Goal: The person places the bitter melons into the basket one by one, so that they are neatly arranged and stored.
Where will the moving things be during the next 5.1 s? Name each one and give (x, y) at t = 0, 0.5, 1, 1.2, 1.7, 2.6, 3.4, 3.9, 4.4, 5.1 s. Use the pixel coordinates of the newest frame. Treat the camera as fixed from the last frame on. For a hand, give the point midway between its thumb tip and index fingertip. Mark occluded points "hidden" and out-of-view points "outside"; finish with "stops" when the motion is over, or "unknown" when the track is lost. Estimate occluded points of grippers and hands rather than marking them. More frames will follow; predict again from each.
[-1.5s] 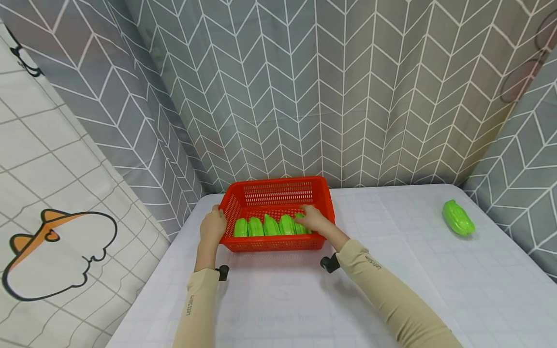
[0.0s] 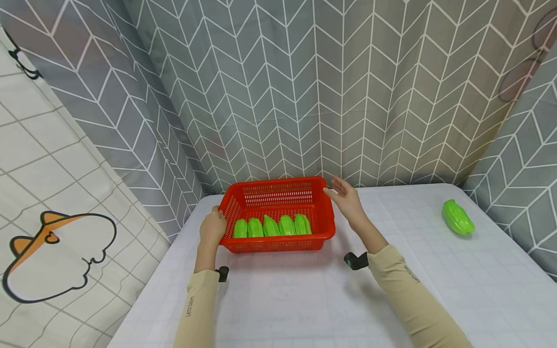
green bitter melon: (458, 217) (458, 217) (458, 217) (458, 217) (458, 217) (458, 217) (455, 218) (455, 218) (452, 217) (433, 208)
right hand: (329, 183) (355, 186) (385, 188) (399, 189) (433, 190) (479, 205) (468, 214) (465, 210) (461, 208) (439, 201)

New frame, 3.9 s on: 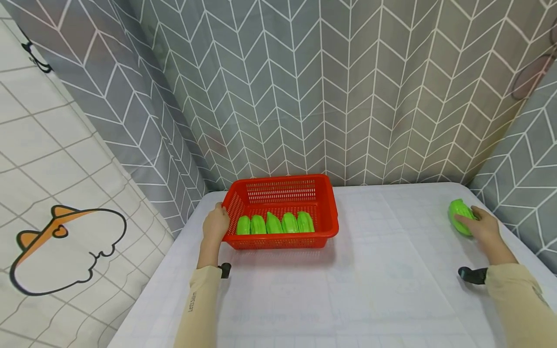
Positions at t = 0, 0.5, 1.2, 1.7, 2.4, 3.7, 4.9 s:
green bitter melon: (461, 217) (459, 217) (439, 208) (416, 196) (392, 189) (343, 180) (310, 199)
right hand: (472, 210) (468, 208) (445, 201) (421, 189) (395, 181) (343, 174) (309, 193)

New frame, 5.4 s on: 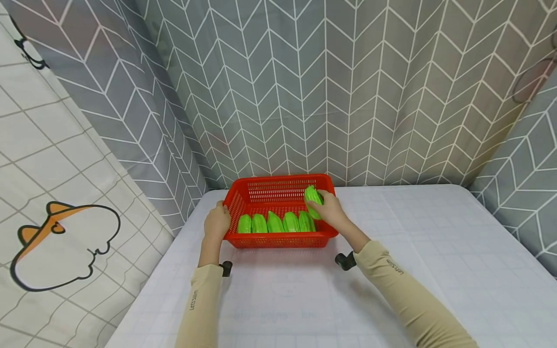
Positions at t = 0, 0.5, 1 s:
green bitter melon: (313, 202) (315, 209) (314, 214)
right hand: (311, 196) (310, 208) (307, 216)

